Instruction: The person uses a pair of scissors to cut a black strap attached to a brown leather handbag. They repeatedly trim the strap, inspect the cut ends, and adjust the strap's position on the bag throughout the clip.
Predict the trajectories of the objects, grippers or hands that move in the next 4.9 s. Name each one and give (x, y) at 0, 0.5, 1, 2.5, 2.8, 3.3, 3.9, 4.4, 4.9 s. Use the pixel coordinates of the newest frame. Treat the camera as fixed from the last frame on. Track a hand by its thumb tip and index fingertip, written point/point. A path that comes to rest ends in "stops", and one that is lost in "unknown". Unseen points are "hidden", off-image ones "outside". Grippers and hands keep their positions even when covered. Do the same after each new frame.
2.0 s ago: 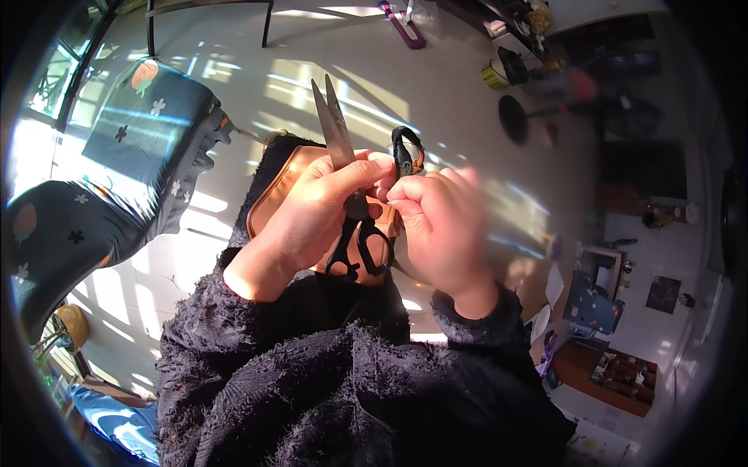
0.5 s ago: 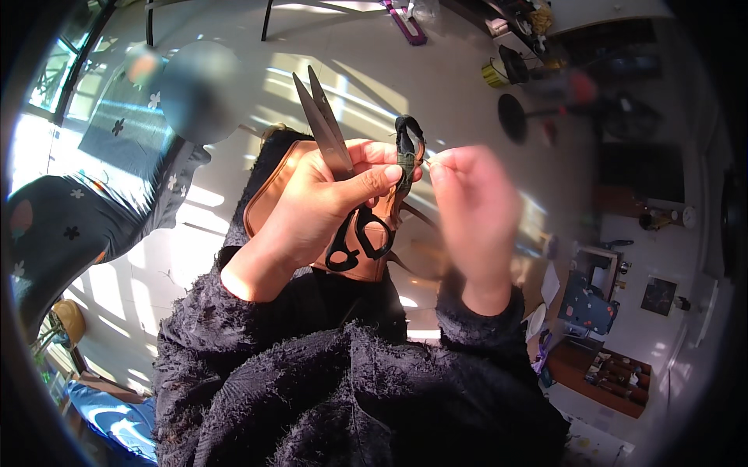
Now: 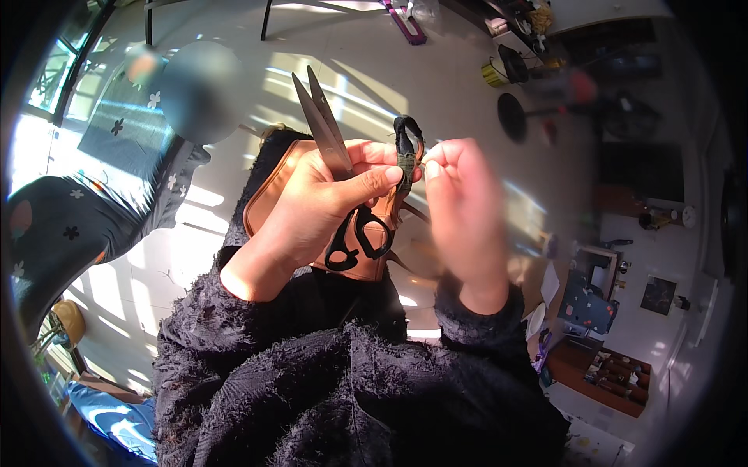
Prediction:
left hand: (395, 174)/(406, 164) (397, 172)/(407, 162) (394, 166)/(408, 159) (387, 160)/(402, 157) (381, 162)/(396, 159) (392, 176)/(405, 157) (392, 176)/(408, 161) (384, 175)/(401, 162) (383, 175)/(397, 161)
right hand: (429, 168)/(432, 169) (429, 162)/(432, 165) (438, 168)/(442, 159) (431, 173)/(438, 177) (442, 167)/(438, 164) (443, 155)/(441, 150) (422, 171)/(430, 170) (411, 186)/(416, 177) (409, 191)/(407, 183)

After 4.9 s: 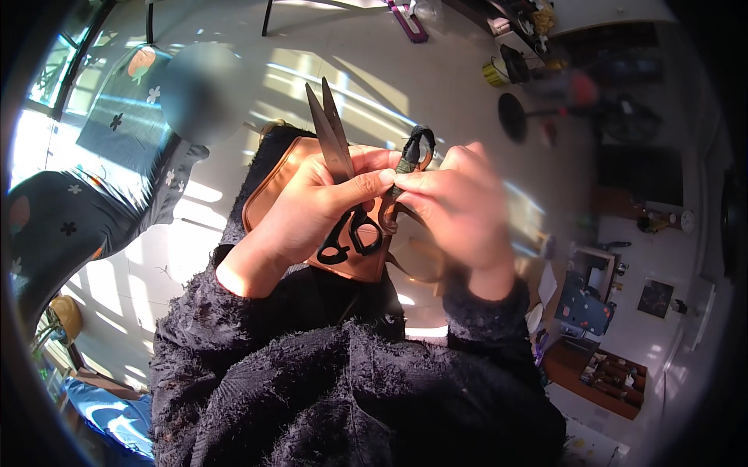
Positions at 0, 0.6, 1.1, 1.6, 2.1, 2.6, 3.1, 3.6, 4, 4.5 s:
black-handled scissors: (344, 180) (347, 183) (348, 184) (353, 186) (352, 188) (350, 191) (352, 194) stops
thin sewing needle: hidden hidden hidden (442, 174) (426, 182) (422, 183) (421, 188) (421, 192) (418, 202) (422, 203)
left hand: (385, 174)/(399, 160) (388, 180)/(402, 171) (389, 182)/(406, 170) (402, 183)/(418, 177) (401, 192)/(411, 181) (399, 187)/(415, 182) (400, 191)/(416, 189) (398, 194)/(413, 206) (402, 196)/(416, 204) (401, 211)/(409, 207)
right hand: (410, 191)/(409, 183) (423, 195)/(430, 192) (467, 154)/(473, 142) (460, 170)/(462, 165) (454, 171)/(445, 165) (448, 175)/(441, 168) (449, 176)/(440, 174) (435, 180)/(437, 175) (427, 190)/(432, 183) (435, 192)/(436, 191)

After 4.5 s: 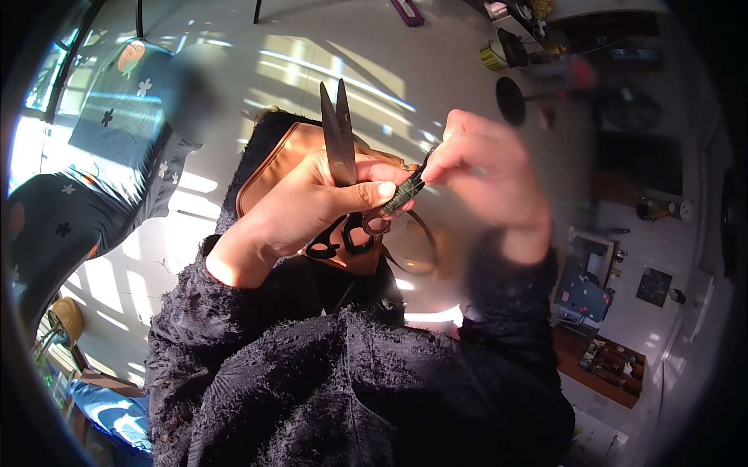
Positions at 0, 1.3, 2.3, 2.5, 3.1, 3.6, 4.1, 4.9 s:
black-handled scissors: (345, 182) (341, 183) (337, 173) (335, 171) (331, 172) stops
brown leather handbag with black-wrapped strap: (311, 198) (313, 196) (313, 194) (314, 194) (326, 191) stops
thin sewing needle: (418, 184) (421, 174) (406, 158) (405, 155) (402, 154) hidden hidden hidden
left hand: (397, 193)/(405, 190) (392, 192)/(401, 186) (382, 169)/(402, 166) (378, 168)/(400, 165) (374, 171)/(395, 158) (377, 174)/(394, 159) stops
right hand: (432, 173)/(433, 172) (436, 156)/(450, 154) (414, 173)/(427, 171) (426, 161)/(431, 162) (416, 157)/(424, 160) (414, 160)/(428, 167) (412, 159)/(432, 170) (414, 162)/(434, 172)

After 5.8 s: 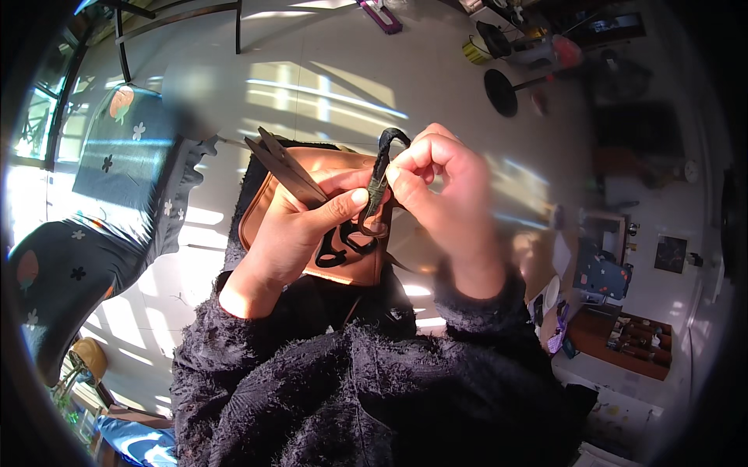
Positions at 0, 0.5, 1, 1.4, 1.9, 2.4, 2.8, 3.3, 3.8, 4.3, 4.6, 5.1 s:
black-handled scissors: (317, 202) (322, 203) (325, 204) (328, 206) (327, 204) (317, 192) (318, 189) (328, 195) (320, 189) (325, 194) (320, 186) (328, 196)
brown leather handbag with black-wrapped strap: (316, 214) (312, 215) (306, 218) stops
thin sewing needle: hidden (389, 184) (391, 184) (397, 187) (396, 176) (378, 166) (374, 184) (368, 206) (363, 227) hidden hidden hidden
left hand: (360, 198)/(375, 178) (365, 196)/(376, 178) (372, 197)/(383, 174) (377, 202)/(389, 180) (374, 196)/(386, 181) (359, 174)/(373, 169) (358, 174)/(374, 178) (364, 189)/(377, 190) (360, 174)/(371, 171) (360, 177)/(371, 182) (361, 162)/(374, 168) (355, 150)/(374, 168)
right hand: (394, 175)/(406, 180) (400, 176)/(411, 182) (401, 175)/(406, 180) (408, 174)/(412, 179) (412, 156)/(410, 157) (387, 206)/(377, 197) (380, 217)/(383, 218) (365, 242)/(373, 244) (377, 256)/(368, 261) (366, 265)/(367, 266) (356, 311)/(360, 311) (390, 215)/(411, 188)

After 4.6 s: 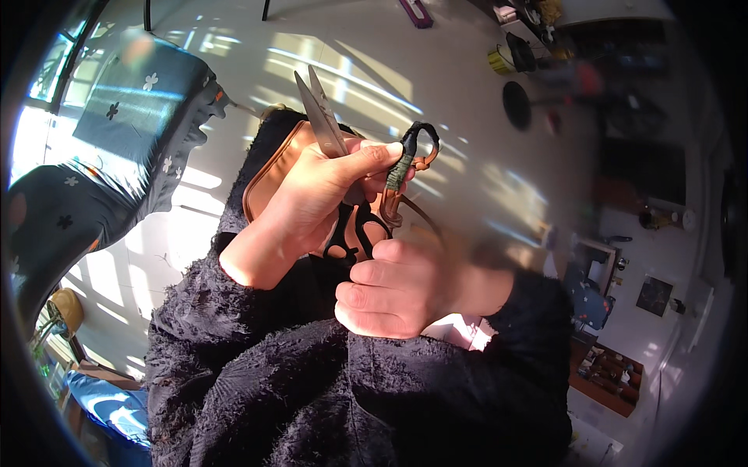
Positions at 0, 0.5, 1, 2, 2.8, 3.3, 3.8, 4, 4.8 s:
black-handled scissors: (340, 163) (347, 176) (347, 177) (238, 155) (240, 171) (305, 168) (341, 188) (329, 183) (331, 194)
brown leather handbag with black-wrapped strap: (316, 195) (318, 195) (318, 197) (340, 199) (408, 195) (348, 172) (348, 164) (349, 160) (353, 157)
left hand: (388, 147)/(398, 155) (385, 133)/(399, 155) (391, 158)/(397, 166) (292, 172)/(301, 157) (255, 86)/(259, 61) (337, 176)/(364, 175) (372, 196)/(373, 200) (361, 181)/(370, 184) (367, 183)/(398, 164)
right hand: (357, 300)/(362, 300) (407, 205)/(433, 182) (399, 193)/(400, 188) (399, 145)/(399, 133) (513, 189)/(525, 177) (483, 142)/(475, 137) (475, 131)/(479, 134) (478, 126)/(478, 125) (472, 122)/(467, 127)

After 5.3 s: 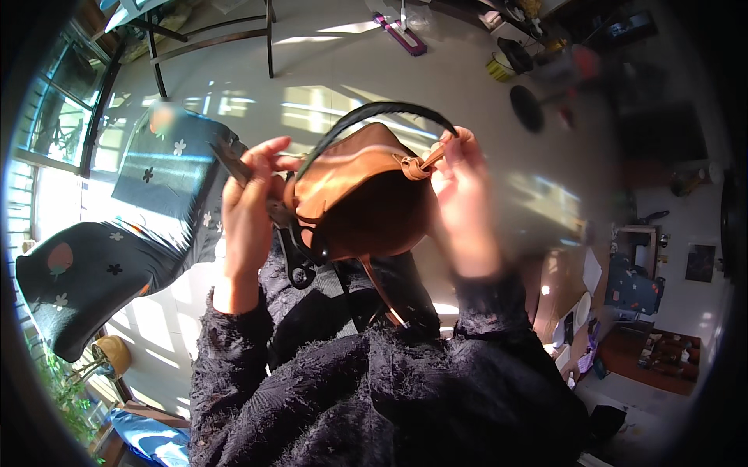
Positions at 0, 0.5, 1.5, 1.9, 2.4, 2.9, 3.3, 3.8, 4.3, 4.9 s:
black-handled scissors: (271, 208) (222, 166) (308, 231) (306, 229) (303, 219) (299, 225) (300, 227) (305, 270) (297, 291) (294, 290)
thin sewing needle: hidden hidden hidden hidden hidden (381, 201) (375, 204) (388, 224) hidden hidden
left hand: (258, 157)/(284, 143) (255, 128)/(272, 117) (351, 221)/(365, 197) (351, 222)/(361, 193) (334, 206)/(350, 190) (336, 216)/(351, 201) (336, 223)/(351, 207) (347, 284)/(351, 260) (334, 282)/(339, 261) (332, 278)/(337, 257)
right hand: (453, 142)/(448, 135) (400, 159)/(398, 179) (394, 195)/(410, 210) (422, 156)/(417, 160) (389, 210)/(386, 213) (397, 195)/(395, 191) (394, 203)/(391, 200) (402, 204)/(402, 202) (372, 249)/(367, 240) (369, 252)/(371, 244)

